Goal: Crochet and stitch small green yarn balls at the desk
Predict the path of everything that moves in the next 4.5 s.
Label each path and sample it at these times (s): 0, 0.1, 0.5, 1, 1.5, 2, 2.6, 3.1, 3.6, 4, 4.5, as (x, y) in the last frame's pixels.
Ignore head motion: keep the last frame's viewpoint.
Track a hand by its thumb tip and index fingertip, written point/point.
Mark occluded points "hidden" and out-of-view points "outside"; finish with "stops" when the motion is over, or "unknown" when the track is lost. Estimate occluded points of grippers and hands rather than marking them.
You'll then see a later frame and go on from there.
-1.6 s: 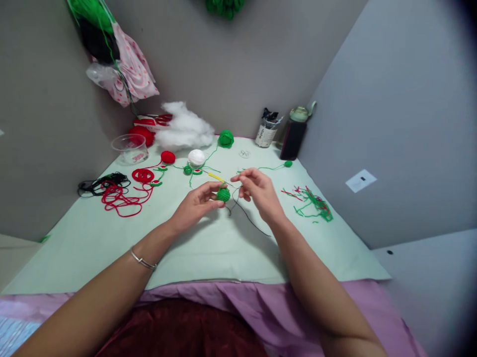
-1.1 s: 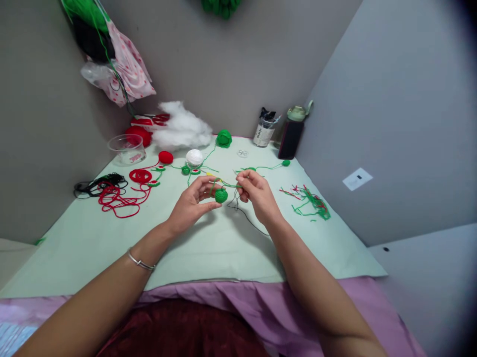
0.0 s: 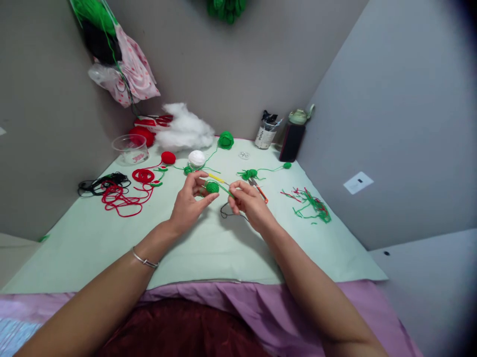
small green crocheted ball: (212, 187) (215, 191) (215, 190) (222, 191) (225, 188) (216, 189) (209, 179) (213, 181) (215, 185) stops
left hand: (219, 196)/(210, 179) (219, 199)/(212, 185) (219, 197)/(210, 189) (219, 197)/(217, 185) (212, 185)/(209, 177) (217, 196)/(214, 185) (211, 185)/(208, 175) (213, 188)/(213, 176) (217, 190)/(214, 180) (217, 191)/(212, 185) (218, 192)/(211, 187)
right hand: (229, 187)/(231, 192) (235, 183)/(237, 188) (223, 192)/(224, 193) (223, 194)/(219, 195) (229, 190)/(234, 203) (224, 192)/(220, 196) (224, 195)/(215, 196) (228, 195)/(223, 196) (224, 198)/(222, 205) (223, 197)/(222, 205) (222, 196)/(219, 201)

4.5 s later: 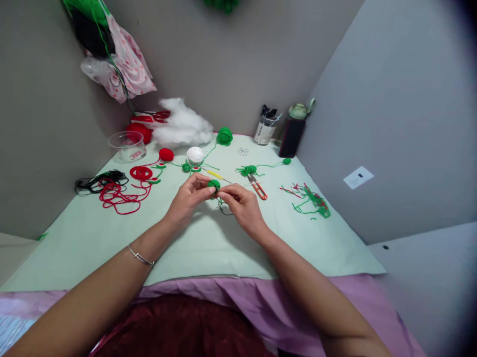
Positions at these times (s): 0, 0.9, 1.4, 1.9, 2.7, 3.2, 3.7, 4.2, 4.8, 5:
small green crocheted ball: (214, 184) (216, 192) (216, 193) (217, 190) (205, 179) (213, 184) (214, 186) (214, 187) (216, 188) (217, 192)
black yarn strand with needle: (222, 206) (226, 203) hidden hidden (216, 197) (227, 207) stops
left hand: (215, 188)/(209, 183) (217, 200)/(222, 190) (215, 201)/(220, 192) (219, 195)/(218, 186) (208, 180)/(205, 174) (215, 188)/(216, 179) (216, 188)/(217, 180) (217, 190)/(216, 181) (219, 192)/(214, 182) (221, 197)/(215, 188)
right hand: (220, 193)/(217, 197) (246, 171)/(246, 175) unknown

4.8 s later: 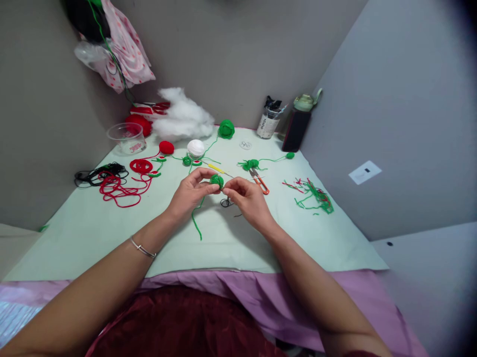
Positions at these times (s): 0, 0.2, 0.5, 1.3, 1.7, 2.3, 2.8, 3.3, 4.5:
black yarn strand with needle: (226, 202) (225, 202) (225, 202) (315, 161) (260, 185) (234, 203) (235, 203) (232, 204) (227, 202)
left hand: (220, 186)/(215, 175) (223, 191)/(216, 182) (224, 192)/(219, 184) (225, 195)/(223, 186) (222, 186)/(223, 182) (221, 188)/(222, 180) (223, 191)/(224, 181) stops
right hand: (224, 190)/(225, 192) (224, 190)/(227, 191) (224, 191)/(224, 192) (426, 69)/(439, 90) (289, 142)/(290, 146) (236, 185)/(232, 189) (231, 188)/(228, 190) (225, 190)/(229, 192) (228, 185)/(226, 186)

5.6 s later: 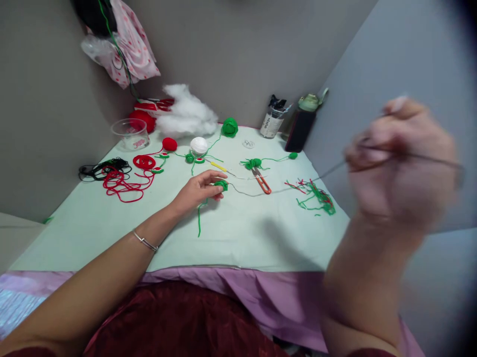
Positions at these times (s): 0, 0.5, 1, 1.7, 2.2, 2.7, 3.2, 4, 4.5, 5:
black yarn strand with needle: (306, 183) (240, 203) (236, 204) (235, 204) (234, 204) (234, 204) (233, 205) (232, 205) (230, 190) (312, 147)
left hand: (225, 188)/(227, 180) (224, 185)/(226, 177) (226, 187)/(227, 177) (227, 190)/(225, 181) (227, 186)/(224, 179) (225, 186)/(224, 179) (227, 187)/(224, 179) (227, 189)/(225, 183) (231, 196)/(226, 188) (223, 188)/(221, 181)
right hand: (392, 117)/(372, 115) (235, 185)/(229, 186) (236, 191)/(231, 193) (231, 189)/(230, 192) (230, 189)/(228, 191) (228, 189)/(228, 191) (228, 190)/(230, 191) (230, 185)/(232, 185) (239, 171)/(238, 176) (456, 89)/(442, 92)

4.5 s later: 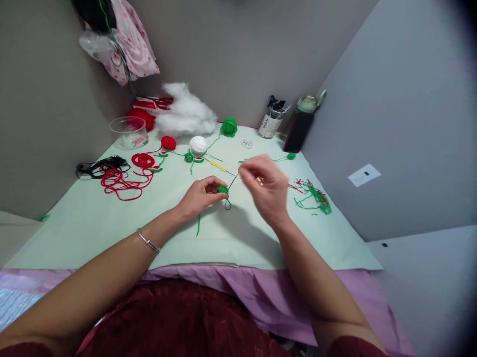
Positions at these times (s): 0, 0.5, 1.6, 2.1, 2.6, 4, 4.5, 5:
small green crocheted ball: (222, 191) (217, 184) (220, 184) (222, 185) (221, 183) (224, 187) (231, 201) (220, 193)
black yarn strand with needle: (231, 188) (311, 148) (232, 198) (230, 198) (233, 198) (233, 197) (240, 186) (258, 179)
left hand: (231, 195)/(227, 187) (224, 187)/(221, 180) (227, 192)/(220, 181) (227, 194)/(219, 182) (227, 192)/(215, 180) (231, 194)/(227, 186) (235, 204)/(234, 198) (224, 187)/(230, 182)
right hand: (240, 170)/(238, 175) (450, 94)/(436, 96) (232, 190)/(229, 193) (228, 191)/(229, 192) (229, 189)/(227, 189) (231, 183)/(231, 186) (250, 171)/(249, 172) (287, 149)/(292, 155)

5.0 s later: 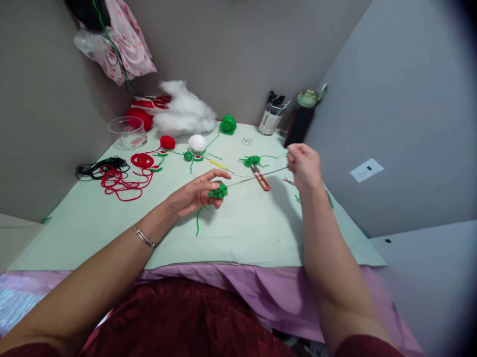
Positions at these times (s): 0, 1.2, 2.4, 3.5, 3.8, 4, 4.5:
small green crocheted ball: (218, 191) (223, 182) (221, 182) stops
black yarn strand with needle: (257, 177) (240, 191) (244, 192) stops
orange thread snips: (261, 178) (261, 178) (291, 143) (233, 180) (232, 182) (240, 176) (262, 170)
left hand: (223, 186)/(229, 180) (223, 181)/(227, 180) (221, 181)/(226, 175) (225, 190)/(228, 167) (226, 192)/(230, 169) (226, 193)/(230, 168) (225, 192)/(227, 166)
right hand: (286, 145)/(292, 151) (233, 178)/(231, 186) (296, 153)/(291, 146) (234, 183)/(244, 195) (231, 185)/(232, 195) (242, 179)/(240, 189) (258, 175)/(254, 178)

